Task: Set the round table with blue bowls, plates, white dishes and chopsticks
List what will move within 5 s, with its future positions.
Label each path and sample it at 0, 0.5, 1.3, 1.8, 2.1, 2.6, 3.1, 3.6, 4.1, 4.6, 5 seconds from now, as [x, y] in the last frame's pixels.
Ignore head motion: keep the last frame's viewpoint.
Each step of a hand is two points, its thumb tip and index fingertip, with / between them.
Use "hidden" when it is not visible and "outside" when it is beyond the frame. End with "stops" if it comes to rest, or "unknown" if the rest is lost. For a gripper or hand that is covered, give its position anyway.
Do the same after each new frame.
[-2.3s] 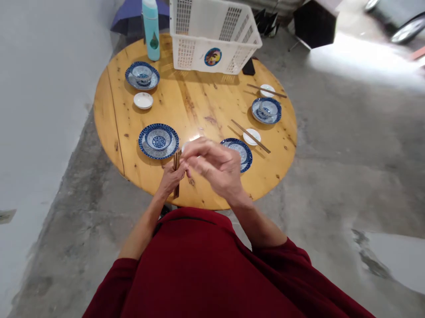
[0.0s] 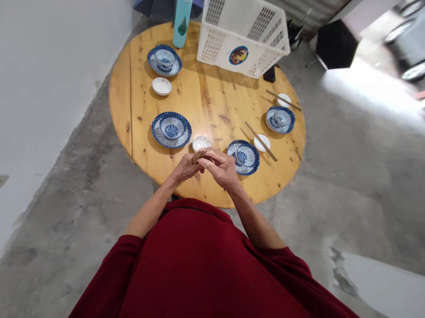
right hand: [199, 160]/[195, 160] [197, 158]/[194, 150] [201, 162]/[206, 159] [204, 164]/[204, 152] [204, 163]/[198, 152] [207, 159]/[201, 153] [208, 158]/[204, 154] [207, 157]/[210, 147] [206, 157]/[201, 150] [208, 159]/[204, 156] [210, 159]/[205, 159]

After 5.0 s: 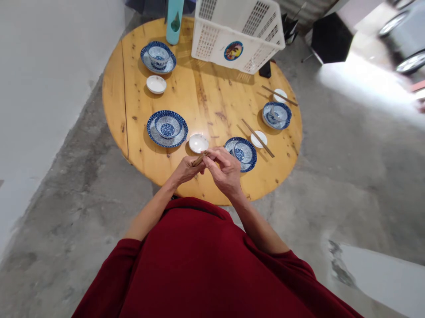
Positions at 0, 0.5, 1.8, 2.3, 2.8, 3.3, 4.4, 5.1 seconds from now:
pair of brown wooden chopsticks: [199, 159] [199, 160] [202, 158] [206, 145] [198, 146] [199, 148] [192, 150] [193, 149]
pair of brown wooden chopsticks: hidden hidden hidden [184, 166] [175, 170] [181, 171] stops
left hand: [209, 165]/[200, 173] [209, 165]/[201, 174] [211, 165]/[209, 170] [198, 162]/[199, 167] [184, 160]/[188, 167] [193, 162]/[191, 170] stops
right hand: [205, 158]/[201, 157] [206, 156]/[200, 157] [211, 149]/[213, 159] [223, 120]/[227, 125] [218, 121]/[219, 122] [213, 122]/[217, 127] [203, 125]/[206, 127] [201, 122]/[206, 126]

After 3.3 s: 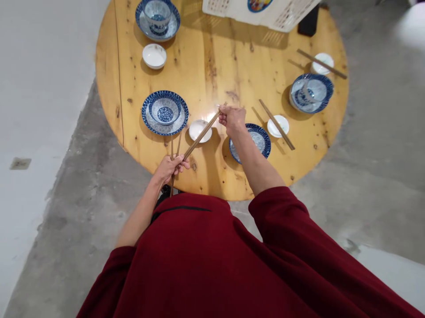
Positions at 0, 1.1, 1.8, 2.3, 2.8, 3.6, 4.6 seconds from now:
pair of brown wooden chopsticks: [174, 163] [176, 164] [178, 164] [174, 165] [169, 162] [91, 164] [90, 63]
left hand: [187, 154]/[187, 162] [190, 154]/[188, 161] [192, 154]/[191, 160] [185, 151]/[186, 160] [179, 149]/[182, 156] [107, 155]/[118, 171] [85, 93]/[98, 99]
right hand: [217, 105]/[222, 111] [206, 108]/[210, 111] [204, 105]/[209, 109] [211, 100]/[214, 108] [200, 134]/[196, 137] [67, 157]/[92, 164] [92, 48]/[95, 60]

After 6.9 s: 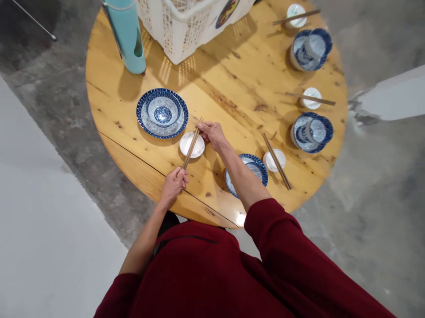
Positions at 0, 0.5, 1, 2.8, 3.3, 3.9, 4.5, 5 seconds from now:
pair of brown wooden chopsticks: [276, 161] [276, 161] [276, 161] [276, 161] [276, 161] [276, 161] [276, 161] [276, 150]
pair of brown wooden chopsticks: [191, 148] [192, 144] [192, 146] [190, 147] [190, 147] [195, 140] [192, 136] [244, 169]
left hand: [187, 168]/[188, 175] [183, 162]/[183, 169] [183, 160]/[181, 170] [203, 206]/[201, 208] [187, 193]/[187, 190] [187, 158]/[179, 154] [189, 157]/[188, 161] [250, 195]/[243, 194]

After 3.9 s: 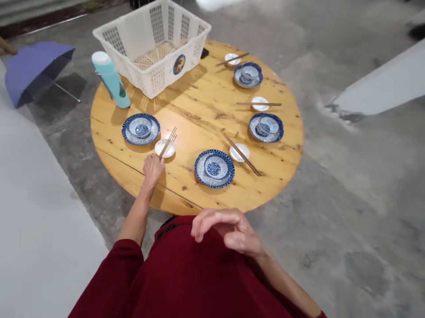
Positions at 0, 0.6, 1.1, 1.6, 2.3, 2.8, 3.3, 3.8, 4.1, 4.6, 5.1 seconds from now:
pair of brown wooden chopsticks: [241, 154] [241, 154] [240, 146] [250, 154] [334, 164] [344, 161] [354, 131] [350, 116] [331, 103] [333, 89] [302, 97]
pair of brown wooden chopsticks: [167, 146] [163, 142] [195, 156] [247, 154] [320, 164] [334, 159] hidden hidden hidden hidden hidden
left hand: [161, 160]/[156, 158] [163, 159]/[163, 163] [204, 176]/[204, 179] [258, 168]/[253, 170] [342, 183]/[331, 182] [386, 156]/[366, 160] [404, 112]/[385, 130] [401, 99]/[380, 120] [366, 87]/[354, 105] [333, 79]/[327, 92] [306, 84]/[300, 95]
right hand: [225, 245]/[199, 237] [217, 196]/[213, 192] [247, 165]/[252, 161] [252, 168]/[248, 171] [329, 188]/[315, 190] [332, 185]/[321, 190] [333, 165]/[324, 167] [329, 136]/[328, 142] [321, 122]/[318, 128] [293, 94]/[285, 94] [278, 104]/[277, 107]

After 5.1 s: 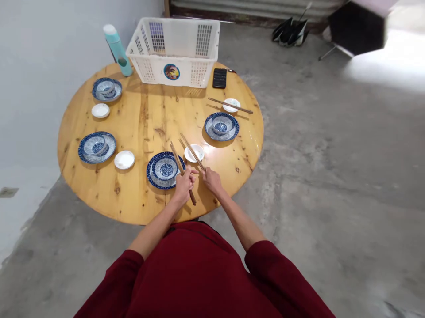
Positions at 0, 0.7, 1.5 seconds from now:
pair of brown wooden chopsticks: [183, 172] [199, 163] [200, 172]
pair of brown wooden chopsticks: [195, 155] [201, 161] [202, 170]
left hand: [192, 164]/[196, 174] [206, 170]/[203, 176] [209, 176]/[208, 173]

